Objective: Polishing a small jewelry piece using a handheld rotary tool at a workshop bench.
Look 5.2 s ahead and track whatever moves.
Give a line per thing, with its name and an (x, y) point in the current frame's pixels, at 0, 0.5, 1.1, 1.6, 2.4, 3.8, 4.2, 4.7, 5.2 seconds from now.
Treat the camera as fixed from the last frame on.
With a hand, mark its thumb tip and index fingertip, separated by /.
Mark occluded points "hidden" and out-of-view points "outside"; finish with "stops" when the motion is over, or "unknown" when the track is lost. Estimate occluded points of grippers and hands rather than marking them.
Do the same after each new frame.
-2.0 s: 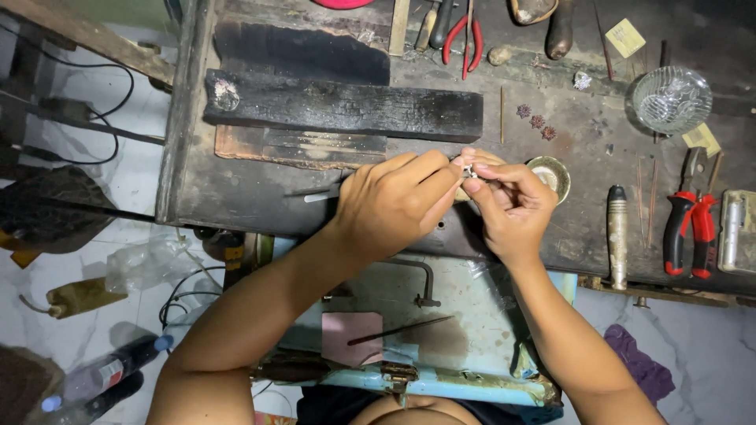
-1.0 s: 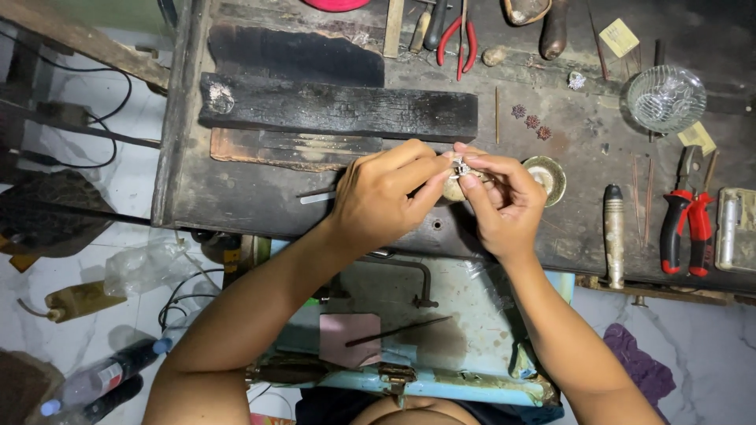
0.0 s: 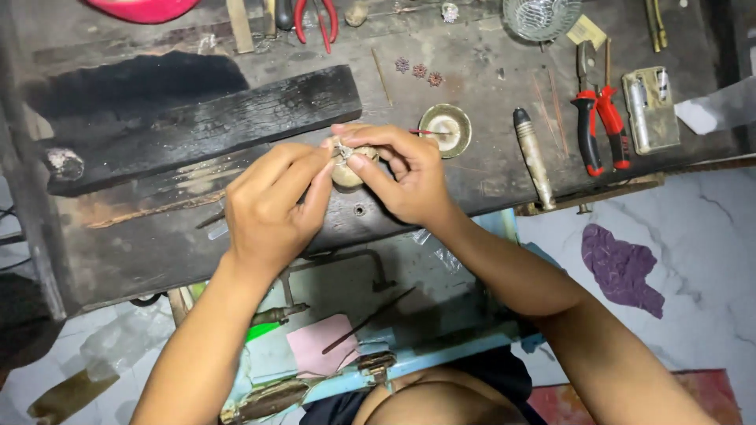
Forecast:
small silver ring: (341, 152) (330, 155) (326, 151) (318, 155) (324, 155) stops
thin dark needle file: (213, 220) (196, 233) (187, 240) (190, 246) (189, 249) (190, 245) (186, 242) (175, 232) (169, 227)
left hand: (323, 157)/(333, 157) (310, 165)/(319, 161) (288, 161)/(306, 152) (285, 163)/(298, 145) (291, 163)/(307, 157) stops

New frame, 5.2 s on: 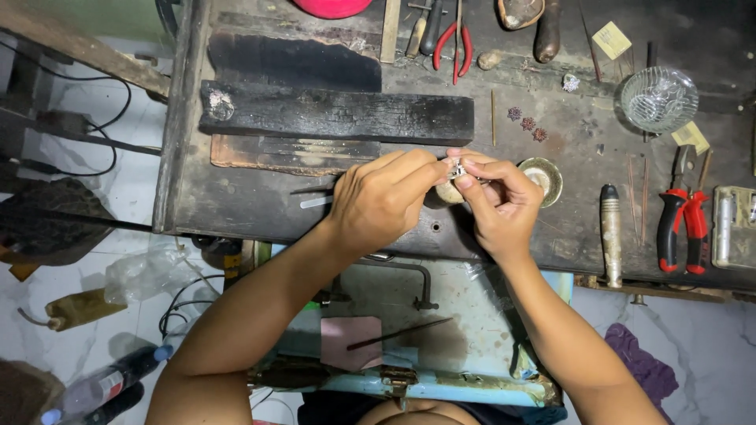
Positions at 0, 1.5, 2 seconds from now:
thin dark needle file: (313, 190) (321, 191) (329, 187)
left hand: (436, 166)/(451, 168) (442, 172)/(440, 156) (456, 180)/(452, 157)

